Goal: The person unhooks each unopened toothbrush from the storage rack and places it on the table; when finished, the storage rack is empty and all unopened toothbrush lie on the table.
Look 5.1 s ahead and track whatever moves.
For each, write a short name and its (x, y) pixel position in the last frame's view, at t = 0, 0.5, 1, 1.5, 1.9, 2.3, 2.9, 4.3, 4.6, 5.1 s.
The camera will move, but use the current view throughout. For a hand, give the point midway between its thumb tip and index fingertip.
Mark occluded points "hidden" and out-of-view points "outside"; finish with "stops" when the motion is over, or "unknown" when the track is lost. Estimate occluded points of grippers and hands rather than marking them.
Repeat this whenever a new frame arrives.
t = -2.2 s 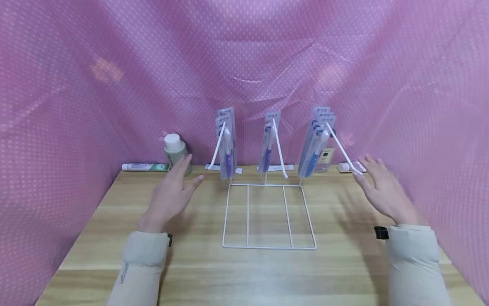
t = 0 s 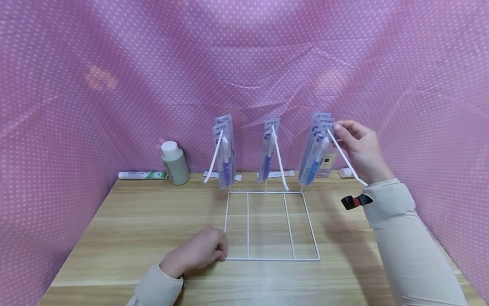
packaged blue toothbrush: (316, 157) (319, 160) (329, 178) (335, 189) (342, 208) (350, 213) (351, 222) (387, 212) (384, 214) (375, 223)
right hand: (330, 128) (329, 131) (338, 145) (344, 156) (356, 173) (364, 181) (370, 190) (404, 170) (397, 171) (382, 176)

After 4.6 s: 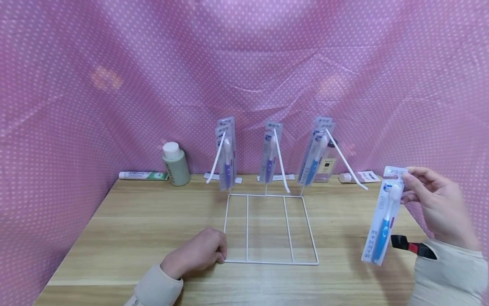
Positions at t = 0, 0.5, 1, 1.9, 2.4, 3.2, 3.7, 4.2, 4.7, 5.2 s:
packaged blue toothbrush: (384, 217) (375, 226) (355, 237) (347, 246) stops
packaged blue toothbrush: (313, 157) (313, 157) (313, 157) (313, 157) (313, 157) (323, 172) (338, 210) (359, 232) (381, 233) (374, 235)
right hand: (397, 176) (382, 181) (348, 198) (351, 184) (342, 128) (333, 141) (352, 175) (373, 187) (382, 184) (364, 194)

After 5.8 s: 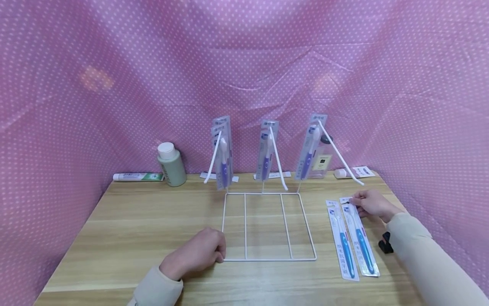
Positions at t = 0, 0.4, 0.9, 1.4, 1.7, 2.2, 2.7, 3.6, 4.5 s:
packaged purple toothbrush: (310, 148) (310, 148) (310, 148) (310, 148) (312, 152) (309, 151) (314, 160) (348, 212) (403, 218)
left hand: (218, 258) (219, 258) (221, 264) (222, 269) (222, 269) (223, 264) (220, 259) (221, 264) (221, 264)
right hand: (347, 202) (346, 203) (344, 195) (334, 120) (326, 115) (321, 120) (326, 127) (355, 169) (406, 162)

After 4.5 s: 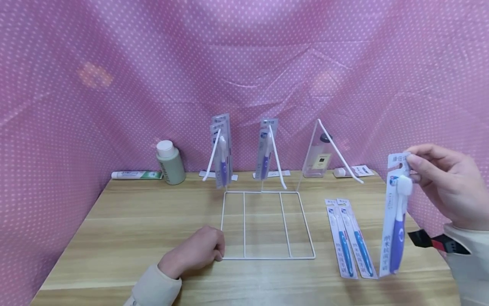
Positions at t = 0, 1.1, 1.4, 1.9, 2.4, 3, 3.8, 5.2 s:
packaged purple toothbrush: (396, 215) (379, 228) (375, 232) (372, 236) (372, 237) (365, 236) stops
packaged purple toothbrush: (266, 150) (266, 150) (266, 150) (266, 150) (266, 150) (266, 150) (266, 150) (284, 222)
right hand: (400, 160) (365, 188) (360, 193) (357, 201) (356, 201) (345, 183) (276, 117) (281, 175)

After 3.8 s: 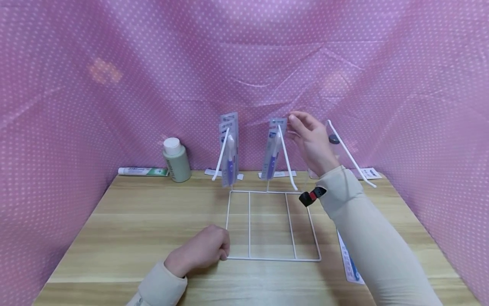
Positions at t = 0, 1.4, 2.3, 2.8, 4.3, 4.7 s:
packaged purple toothbrush: (273, 150) (293, 225) (361, 257) (407, 239) (395, 244) (393, 244)
right hand: (286, 118) (291, 177) (345, 199) (387, 189) (374, 203) unknown

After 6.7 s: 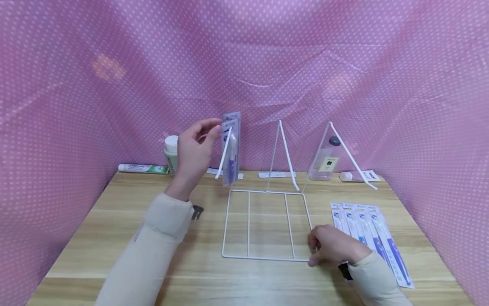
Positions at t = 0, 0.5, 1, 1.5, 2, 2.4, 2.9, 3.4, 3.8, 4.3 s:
packaged purple toothbrush: (230, 154) (232, 156) (230, 164) (224, 181) (220, 207) (207, 216) (202, 216) (207, 221) (207, 224) (207, 225)
left hand: (216, 126) (223, 125) (219, 134) (214, 150) (207, 172) (191, 175) (194, 166) (206, 180) (206, 187) (208, 155)

